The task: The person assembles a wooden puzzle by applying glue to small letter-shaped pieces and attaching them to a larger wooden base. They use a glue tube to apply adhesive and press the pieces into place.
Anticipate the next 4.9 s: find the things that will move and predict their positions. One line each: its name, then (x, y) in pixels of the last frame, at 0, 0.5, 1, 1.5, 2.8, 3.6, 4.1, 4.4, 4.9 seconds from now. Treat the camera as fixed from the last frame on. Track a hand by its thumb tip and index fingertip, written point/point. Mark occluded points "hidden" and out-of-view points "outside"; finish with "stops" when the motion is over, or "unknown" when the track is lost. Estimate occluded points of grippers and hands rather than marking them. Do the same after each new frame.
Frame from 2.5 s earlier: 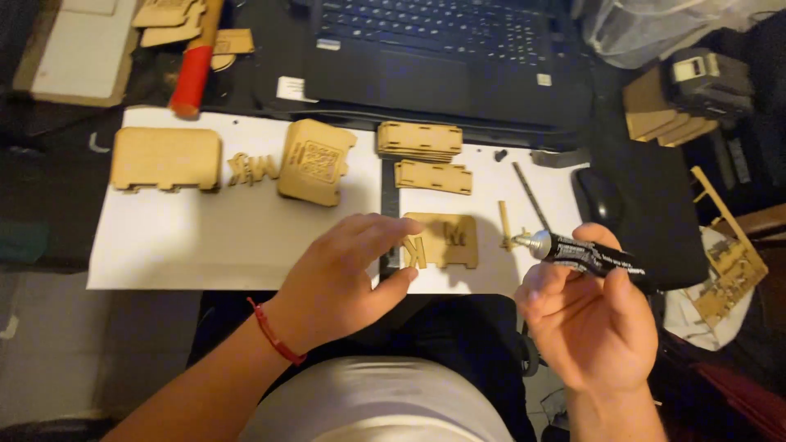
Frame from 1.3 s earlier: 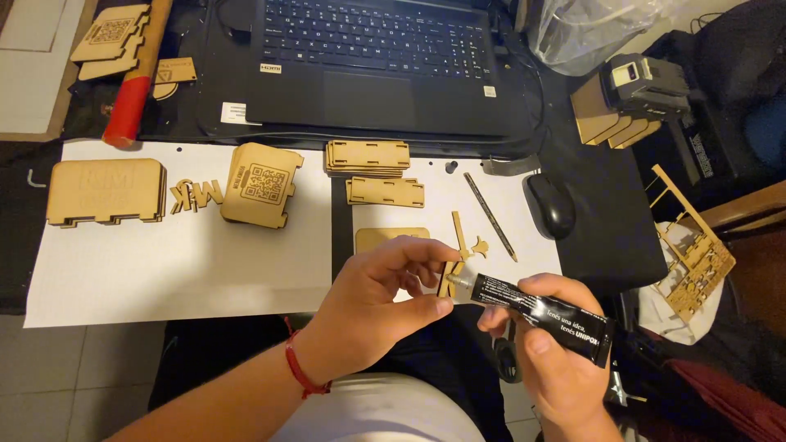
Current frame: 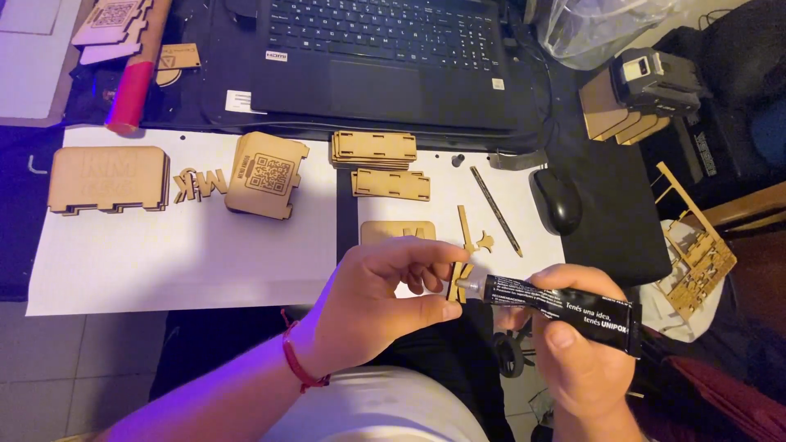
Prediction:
black glue tube: (555, 307) (565, 319) (565, 308) (565, 312) (589, 332) (557, 342) (550, 366) (551, 357) (540, 351)
wooden letter K: (457, 282) (456, 281) (455, 285) (454, 287) (450, 292) stops
left hand: (457, 310)/(464, 262) (457, 314)/(464, 261) (455, 317)/(466, 262) (453, 318)/(463, 265) (448, 320)/(459, 269) stops
right hand: (554, 327)/(538, 284) (565, 342)/(542, 294) (562, 329)/(545, 285) (559, 336)/(545, 286) (565, 348)/(575, 298) (531, 366)/(537, 319) (531, 375)/(537, 325) (520, 367)/(530, 319) (521, 372)/(525, 325)

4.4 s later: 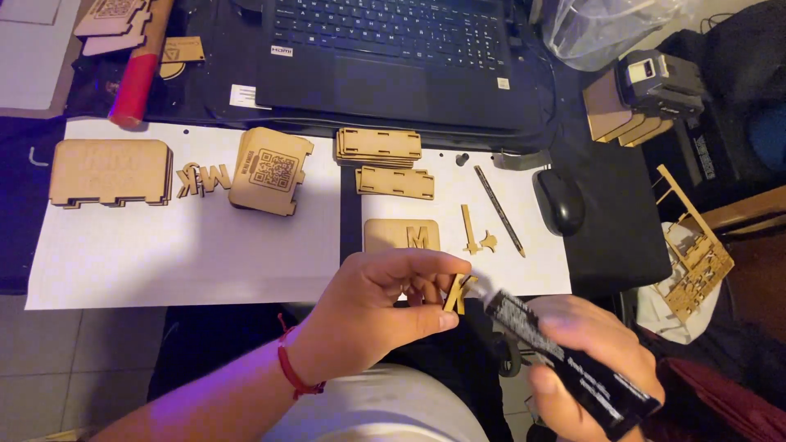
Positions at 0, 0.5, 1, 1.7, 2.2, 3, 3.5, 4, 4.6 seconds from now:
black glue tube: (562, 356) (551, 350) (547, 359) (555, 361) (547, 352) (554, 363) (559, 337) (556, 302) (567, 317)
left hand: (454, 323)/(467, 274) (454, 323)/(466, 274) (456, 320)/(468, 270) (458, 320)/(469, 274) (455, 321)/(468, 275) (456, 323)/(469, 276) (456, 321)/(472, 279) stops
right hand: (530, 366)/(541, 318) (532, 371)/(535, 324) (531, 367)/(542, 326) (523, 366)/(534, 329) (521, 365)/(530, 327) (525, 371)/(534, 337) (541, 354)/(541, 308) (571, 315)/(538, 284) (578, 325)/(550, 297)

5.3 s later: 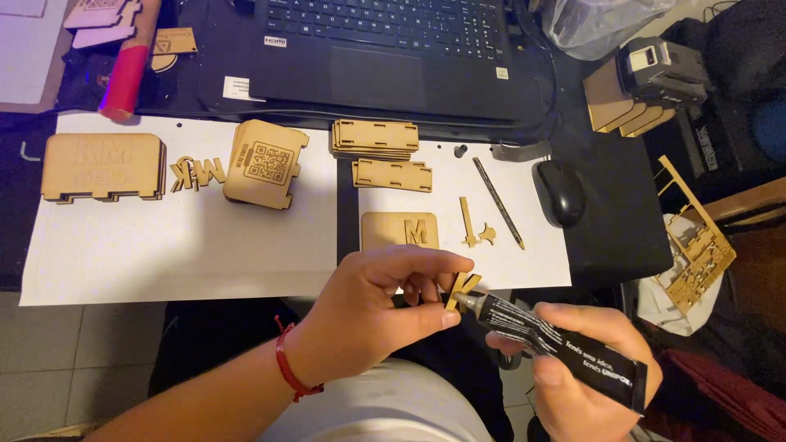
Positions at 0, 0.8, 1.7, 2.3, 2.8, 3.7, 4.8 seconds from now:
black glue tube: (555, 344) (569, 352) (566, 356) (567, 356) (564, 344) (556, 354) (565, 266)
wooden letter K: (461, 291) (460, 293) (459, 293) (458, 293) (457, 296) (456, 295) (405, 281)
left hand: (454, 319)/(466, 270) (454, 321)/(465, 271) (453, 323)/(464, 275) (452, 322)/(464, 273) (452, 325)/(463, 275) (452, 325)/(462, 276) (404, 304)/(409, 259)
right hand: (545, 357)/(551, 310) (555, 367)/(555, 318) (550, 365)/(551, 315) (549, 368)/(549, 317) (548, 355)/(553, 307) (537, 374)/(555, 322) (580, 301)/(571, 275)

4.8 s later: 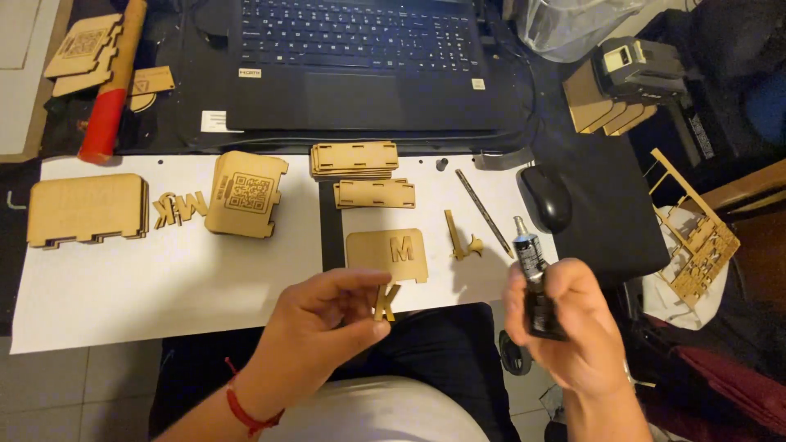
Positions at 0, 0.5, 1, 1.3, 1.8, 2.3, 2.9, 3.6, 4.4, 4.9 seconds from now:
black glue tube: (536, 280) (493, 231) stops
wooden letter K: (386, 302) (342, 283) (382, 272) (394, 293) (402, 303) (404, 308) hidden hidden (411, 269) (409, 243)
left hand: (385, 326)/(388, 280) (342, 303)/(339, 262) (382, 302)/(385, 258) (388, 324)/(391, 269) (399, 338)/(403, 281) (403, 340)/(407, 286) (373, 293)/(394, 286) (389, 285)/(392, 281) (365, 298)/(365, 261) (44, 315)/(67, 316)
right hand: (559, 313)/(549, 286) (493, 250)/(480, 234) (436, 295)/(439, 295) (414, 278)/(425, 276) (420, 314)/(436, 294) (411, 333)/(420, 287) (426, 288)/(401, 302) (427, 283)/(402, 308) (417, 287)/(424, 255) (423, 252)/(425, 221)

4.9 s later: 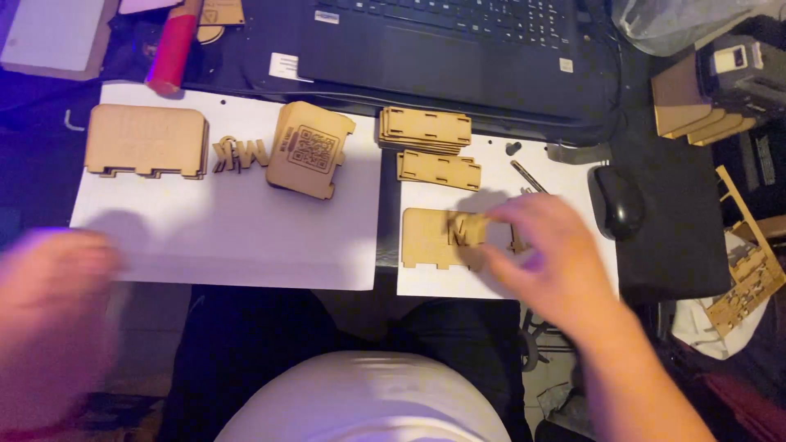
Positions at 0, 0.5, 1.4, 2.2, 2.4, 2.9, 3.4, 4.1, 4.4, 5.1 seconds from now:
wooden letter K: (474, 231) (435, 224) stops
left hand: (102, 248)/(123, 252) (409, 251)/(412, 223) (410, 243)/(422, 218) (419, 228)/(425, 216) (419, 219)/(428, 210) (413, 215)/(429, 211) (423, 214)/(425, 214) stops
right hand: (491, 244)/(499, 212) (439, 240)/(436, 209) (436, 240)/(436, 207) (437, 231)/(437, 203) (437, 227)/(438, 200) (464, 245)/(466, 220) (444, 263)/(439, 247) (440, 262)/(432, 248) (440, 256)/(432, 245) (440, 254)/(431, 244)

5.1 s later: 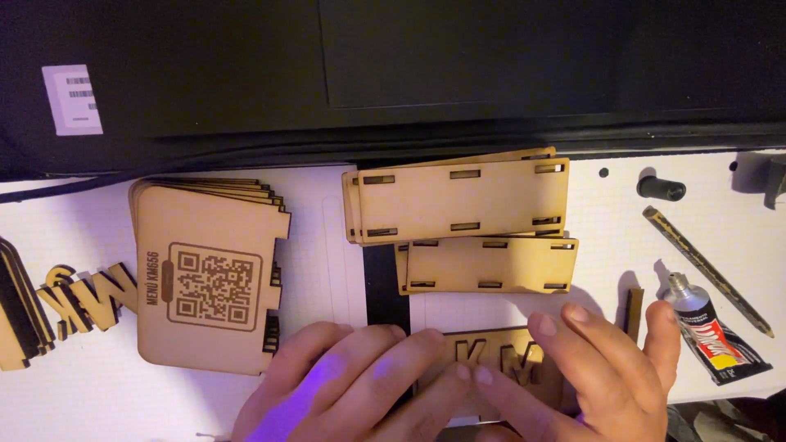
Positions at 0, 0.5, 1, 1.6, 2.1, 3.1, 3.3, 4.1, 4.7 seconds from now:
black glue tube: (716, 335) (716, 335) (716, 335) (716, 335) (716, 335) (716, 335) (716, 335) (716, 335) (704, 298)
wooden letter M: (521, 363) (521, 363) (521, 363) (521, 363) (521, 363) (535, 376) (540, 382) outside outside
left hand: (455, 388)/(463, 375) (429, 380)/(449, 370) (439, 416)/(472, 385) (448, 424)/(477, 395) (449, 423)/(477, 395) (440, 439)/(478, 399) outside/(477, 409) outside outside
right hand: (489, 437)/(473, 372) (543, 422)/(520, 397) (544, 399)/(505, 381) (550, 393)/(502, 377) (573, 396)/(520, 382) (554, 408)/(559, 370) (559, 415)/(566, 385) outside (638, 354)/(656, 342)

